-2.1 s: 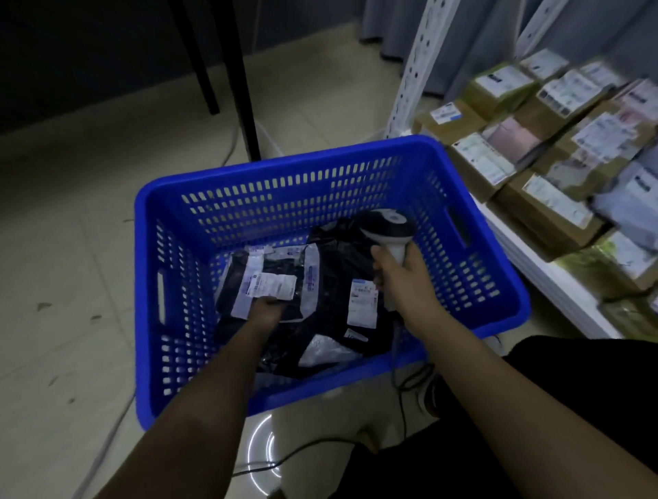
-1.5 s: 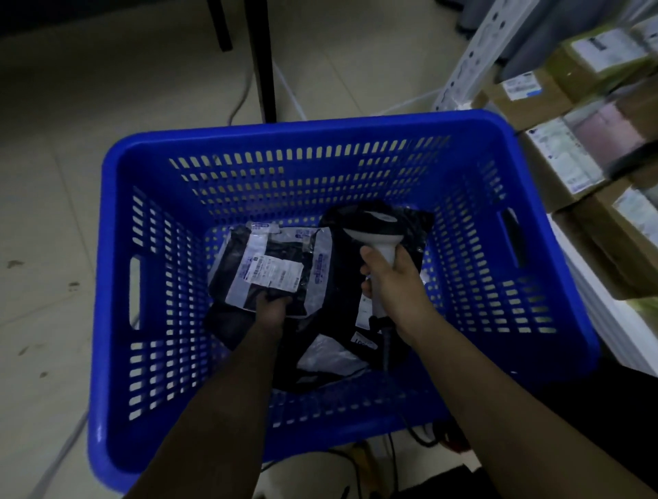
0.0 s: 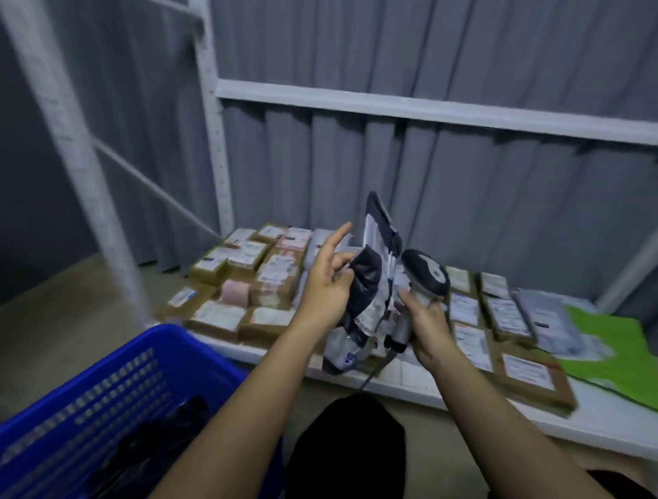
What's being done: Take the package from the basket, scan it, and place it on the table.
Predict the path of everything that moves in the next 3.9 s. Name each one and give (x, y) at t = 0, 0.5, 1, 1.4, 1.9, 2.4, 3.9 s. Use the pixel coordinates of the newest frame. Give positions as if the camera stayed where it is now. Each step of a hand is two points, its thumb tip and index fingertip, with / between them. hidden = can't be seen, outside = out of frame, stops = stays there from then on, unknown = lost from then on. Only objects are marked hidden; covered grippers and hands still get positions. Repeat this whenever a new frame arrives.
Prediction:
handheld barcode scanner: (422, 286) (555, 324) (504, 314) (481, 324) (481, 330) (486, 331) (617, 345)
black and grey striped mailer: (368, 283) (468, 306) (432, 321) (418, 307) (407, 306) (412, 305) (617, 312)
left hand: (348, 269)/(354, 226) (421, 287)/(431, 267) (402, 306)/(398, 297) (387, 294)/(386, 289) (376, 294)/(376, 288) (380, 294)/(379, 286) (533, 309)/(530, 292)
right hand: (400, 288)/(407, 280) (519, 325)/(530, 322) (479, 324)/(488, 314) (466, 336)/(469, 338) (457, 332)/(463, 343) (463, 334)/(465, 343) (592, 341)/(599, 349)

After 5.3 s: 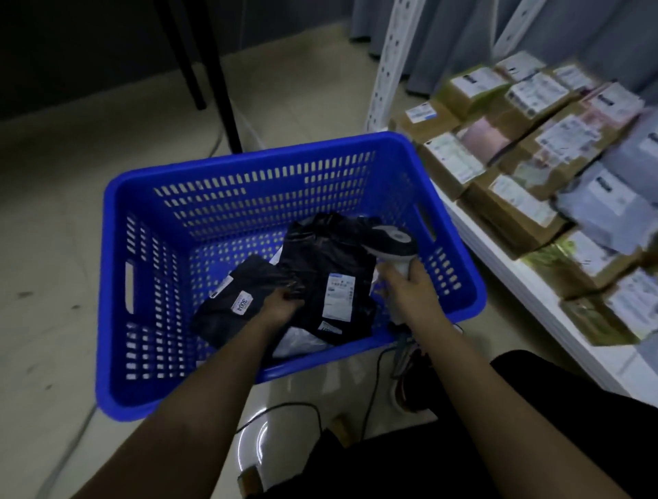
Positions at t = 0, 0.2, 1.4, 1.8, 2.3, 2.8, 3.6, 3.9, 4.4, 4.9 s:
handheld barcode scanner: (393, 255) (361, 235) (326, 234) (301, 241) (309, 237) (456, 180) outside outside outside outside
flat black mailer with 3004 sticker: (250, 303) (248, 302) (259, 308) (267, 317) (275, 309) (388, 170) outside outside outside outside
left hand: (307, 305)/(299, 301) (291, 303)/(276, 304) (250, 305)/(235, 292) (248, 311)/(221, 295) (249, 295)/(239, 300) (349, 201)/(344, 197) outside outside outside outside
right hand: (381, 263)/(387, 249) (352, 246)/(355, 237) (316, 238)/(318, 247) (292, 245)/(294, 254) (300, 241)/(302, 249) (435, 194)/(438, 196) outside outside outside outside

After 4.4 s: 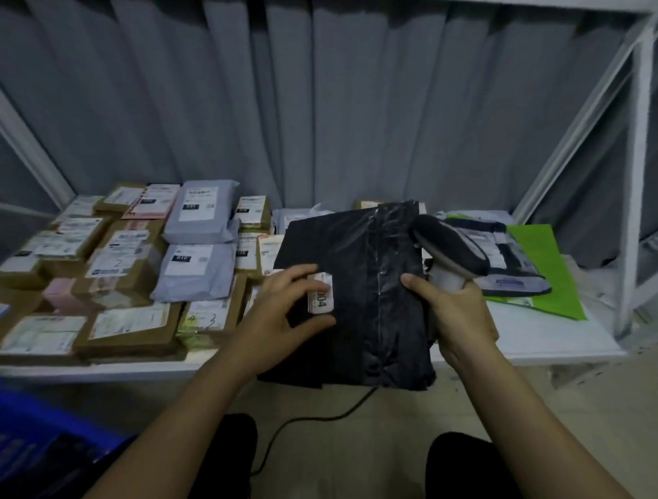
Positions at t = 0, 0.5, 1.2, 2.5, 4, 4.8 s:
handheld barcode scanner: (449, 262) (452, 273) (427, 267) (455, 302) (403, 336) (437, 361)
flat black mailer with 3004 sticker: (355, 298) (341, 297) (289, 290) (267, 314) (287, 359) (309, 352)
left hand: (337, 318)/(332, 285) (303, 308)/(315, 289) (262, 258)/(262, 256) (243, 274)/(239, 257) (258, 268)/(261, 267) (272, 253)/(269, 262)
right hand: (404, 274)/(419, 268) (425, 264)/(420, 261) (389, 276)/(394, 263) (406, 310)/(427, 304) (371, 357)/(380, 352) (388, 373)/(407, 405)

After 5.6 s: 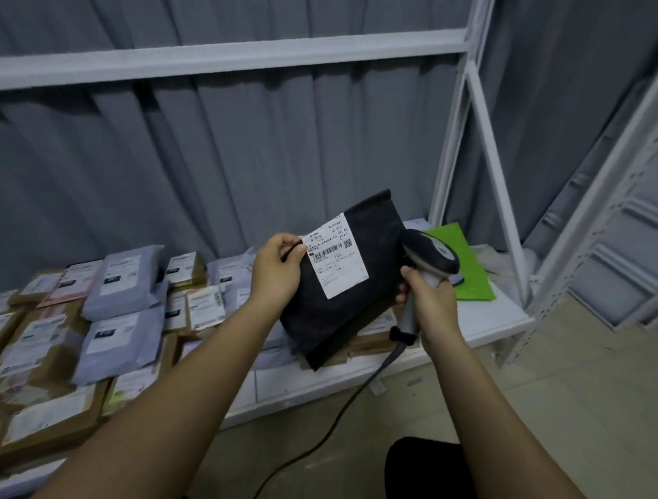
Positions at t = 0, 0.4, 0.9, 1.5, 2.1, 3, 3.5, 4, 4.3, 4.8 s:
handheld barcode scanner: (428, 265) (481, 290) (448, 285) (257, 331) outside outside outside outside outside (284, 261)
flat black mailer with 3004 sticker: (342, 276) (407, 236) (417, 247) (399, 258) stops
glossy black plastic mailer: hidden hidden hidden hidden outside outside outside outside outside (130, 377)
left hand: (302, 243)/(303, 243) (378, 211)/(379, 213) (395, 231)/(389, 220) (178, 371)/(185, 357) outside outside outside outside outside (149, 311)/(130, 304)
right hand: (401, 268)/(405, 272) (462, 285)/(464, 290) (432, 285)/(435, 285) (234, 354)/(248, 332) outside outside outside outside outside (256, 286)/(272, 275)

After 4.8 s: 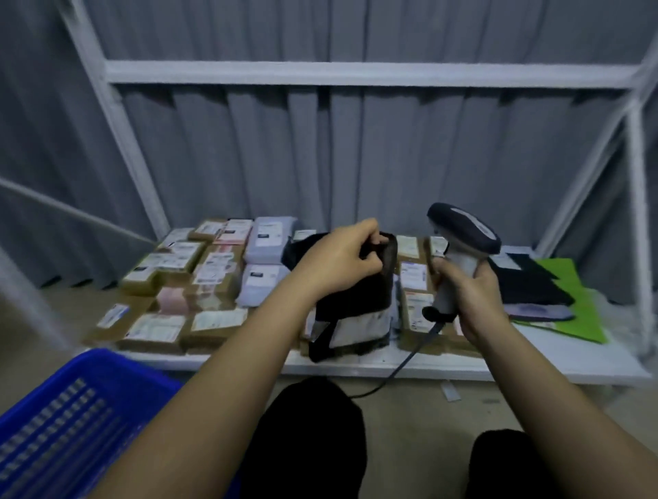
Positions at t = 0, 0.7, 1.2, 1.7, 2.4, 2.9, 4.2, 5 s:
handheld barcode scanner: (463, 245) (457, 251) (477, 264) (473, 280) (394, 324) (387, 338) (458, 287) (622, 291)
glossy black plastic mailer: (347, 296) (390, 319) (393, 299) (390, 314) (355, 311) (352, 306) (394, 302) (551, 238)
left hand: (375, 255)/(368, 247) (409, 262)/(414, 253) (377, 289)/(380, 278) (376, 283)/(374, 287) (318, 282)/(318, 278) (310, 280)/(311, 277) (367, 273)/(375, 273) (550, 196)/(555, 195)
right hand: (436, 259)/(446, 254) (430, 272)/(439, 259) (449, 276)/(463, 270) (452, 287)/(460, 289) (391, 339)/(391, 331) (385, 363)/(388, 344) (439, 299)/(448, 303) (593, 290)/(593, 298)

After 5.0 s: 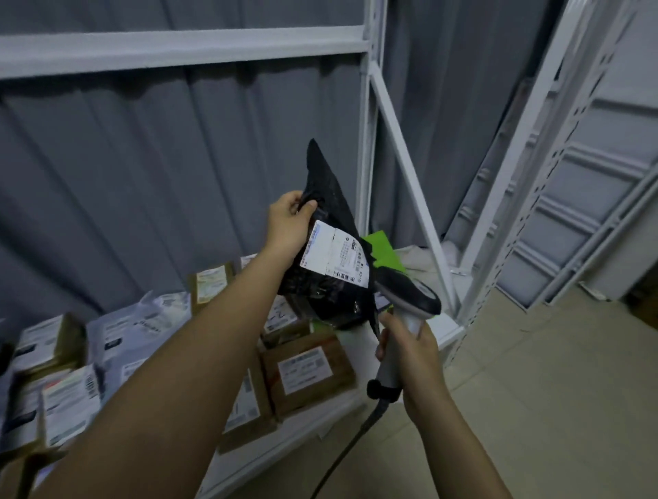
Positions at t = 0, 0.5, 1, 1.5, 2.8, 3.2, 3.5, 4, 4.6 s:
handheld barcode scanner: (406, 307) (395, 278) (386, 286) (398, 281) (381, 290) (373, 291) (338, 289) outside hidden
glossy black plastic mailer: (331, 252) (327, 252) (328, 265) (378, 202) (339, 275) (332, 270) (326, 265) (326, 265) hidden
left hand: (311, 202)/(315, 200) (294, 235)/(294, 233) (293, 267)/(287, 257) (349, 180)/(352, 164) (347, 314)/(345, 287) (335, 304)/(337, 280) (302, 288)/(310, 281) outside unknown
right hand: (381, 315)/(384, 326) (374, 288)/(378, 294) (368, 293)/(371, 299) (379, 288)/(379, 294) (364, 298)/(365, 299) (356, 299)/(358, 299) (322, 299)/(324, 296) outside unknown

